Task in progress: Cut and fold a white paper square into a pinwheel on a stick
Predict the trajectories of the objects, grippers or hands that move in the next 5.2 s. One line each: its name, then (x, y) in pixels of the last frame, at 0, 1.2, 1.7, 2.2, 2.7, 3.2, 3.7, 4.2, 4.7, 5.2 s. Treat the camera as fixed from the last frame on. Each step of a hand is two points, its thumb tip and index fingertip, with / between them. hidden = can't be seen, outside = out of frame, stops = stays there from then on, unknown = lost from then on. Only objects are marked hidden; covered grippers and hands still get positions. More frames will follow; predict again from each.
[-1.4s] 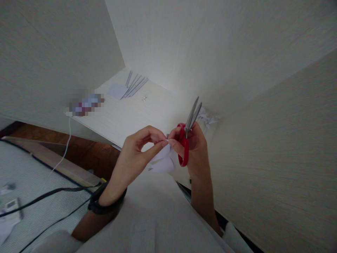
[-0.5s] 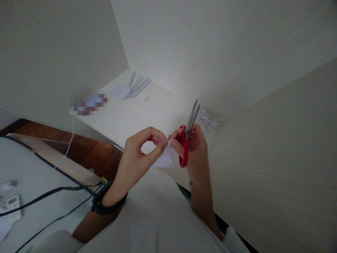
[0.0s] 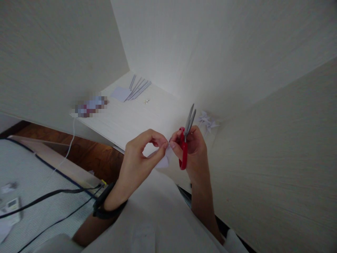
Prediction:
red-handled scissors: (185, 137) (179, 138) (193, 135) (192, 138) (191, 142) (195, 149) (197, 140) (183, 143) (187, 143) (189, 142)
white paper square with diagonal cuts: (164, 156) (166, 154) (165, 162) (161, 173) (159, 175) (160, 172) (160, 168) (156, 166) stops
left hand: (164, 144)/(165, 147) (164, 142)/(166, 143) (167, 144)/(164, 147) (169, 152)/(166, 155) (170, 153)/(166, 158) (169, 152)/(168, 158) (166, 153)/(166, 158) (164, 150)/(162, 151) (168, 154)/(165, 153) (163, 150)/(162, 150)
right hand: (167, 144)/(180, 137) (168, 143)/(180, 135) (171, 141)/(183, 136) (166, 152)/(180, 140) (165, 157)/(179, 142) (165, 153)/(183, 141) (173, 147)/(186, 137) (163, 153)/(176, 143) (164, 151)/(177, 142) (165, 151)/(178, 143)

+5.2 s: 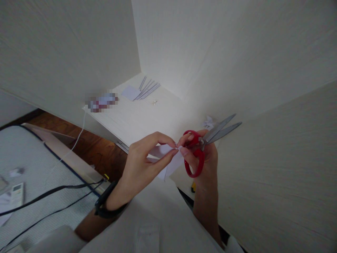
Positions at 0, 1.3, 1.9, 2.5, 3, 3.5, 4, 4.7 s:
red-handled scissors: (202, 143) (200, 142) (199, 142) (201, 139) (198, 139) (199, 140) (203, 140) (195, 146)
right hand: (178, 149)/(191, 142) (178, 147)/(192, 141) (177, 147)/(191, 141) (181, 144)/(194, 138) (179, 144)/(193, 139) (179, 144)/(193, 137) (182, 142)/(199, 136) (175, 150)/(190, 143)

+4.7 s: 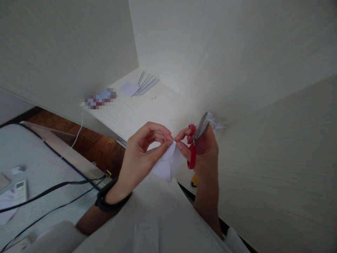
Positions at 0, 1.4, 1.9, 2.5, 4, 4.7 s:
red-handled scissors: (194, 139) (203, 145) (208, 150) (206, 141) (198, 138) (188, 137)
white paper square with diagonal cuts: (167, 160) (168, 171) (167, 172) (170, 166) (171, 175) (162, 178)
left hand: (173, 140)/(169, 137) (178, 150)/(174, 137) (179, 151)/(174, 142) (181, 149)/(180, 144) (159, 136)/(159, 139) (165, 139)/(160, 142)
right hand: (175, 143)/(190, 136) (176, 152)/(192, 143) (179, 150)/(196, 141) (180, 139)/(199, 135) (182, 142)/(194, 133) (175, 141)/(189, 139)

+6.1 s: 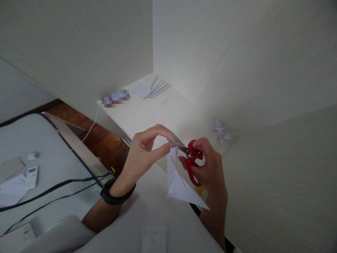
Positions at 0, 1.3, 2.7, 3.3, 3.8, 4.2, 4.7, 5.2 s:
red-handled scissors: (187, 152) (195, 146) (197, 147) (200, 143) (208, 141) (214, 139) (213, 139) (217, 138)
white paper square with diagonal cuts: (178, 183) (176, 177) (178, 162) (181, 162) (179, 166) (178, 159) (176, 156) (178, 155)
left hand: (176, 143)/(177, 143) (178, 141)/(175, 143) (185, 146)/(183, 142) (185, 149)/(187, 147) (187, 150)/(186, 146) (177, 142)/(175, 138) (169, 138)/(166, 134) (168, 137)/(168, 132)
right hand: (177, 155)/(192, 153) (182, 150)/(197, 147) (185, 150)/(197, 145) (184, 149)/(196, 142) (190, 145)/(202, 142) (197, 141)/(209, 140) stops

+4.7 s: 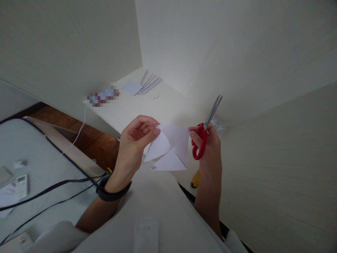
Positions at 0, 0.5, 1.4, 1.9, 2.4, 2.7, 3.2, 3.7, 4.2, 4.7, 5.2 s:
red-handled scissors: (205, 128) (209, 127) (198, 131) (195, 133) (197, 130) (193, 132) (193, 132) (197, 131) (191, 132) stops
white paper square with diagonal cuts: (170, 148) (172, 147) (178, 156) (179, 156) (179, 157) (178, 154) (177, 152) (177, 153) (176, 154) (178, 157) (177, 157)
left hand: (160, 130)/(157, 126) (160, 130)/(160, 125) (178, 138)/(178, 141) (179, 140)/(179, 144) (178, 140)/(179, 145) (178, 141)/(178, 145) (175, 141)/(177, 145) (177, 140)/(177, 145) (179, 142)/(177, 146) (179, 143)/(176, 146) (177, 142)/(174, 145)
right hand: (189, 131)/(199, 130) (191, 131)/(201, 130) (181, 138)/(193, 132) (179, 138)/(191, 132) (178, 139)/(191, 131) (175, 142)/(188, 133) (175, 142)/(188, 133) (178, 139)/(189, 133) (175, 140)/(187, 133) stops

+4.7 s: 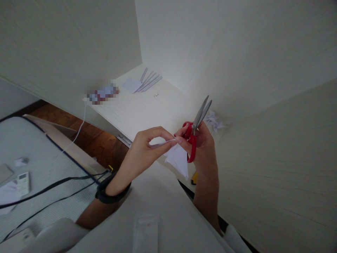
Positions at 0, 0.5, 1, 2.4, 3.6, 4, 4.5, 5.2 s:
red-handled scissors: (194, 130) (193, 129) (197, 128) (197, 130) (193, 130) (192, 131) (192, 129) (212, 126)
white paper square with diagonal cuts: (176, 155) (176, 155) (175, 159) (174, 155) (176, 157) (175, 151) (176, 148) (184, 154)
left hand: (177, 140)/(175, 144) (176, 140)/(172, 143) (177, 140)/(174, 145) (172, 140)/(172, 144) (174, 142)/(172, 145) (172, 141)/(171, 143) (170, 138)/(172, 140) (175, 140)/(173, 142)
right hand: (173, 138)/(186, 131) (174, 139)/(186, 130) (177, 136)/(187, 130) (175, 140)/(188, 132) (173, 141)/(186, 131) (172, 143)/(186, 131) (174, 137)/(187, 130) (186, 135)/(193, 131)

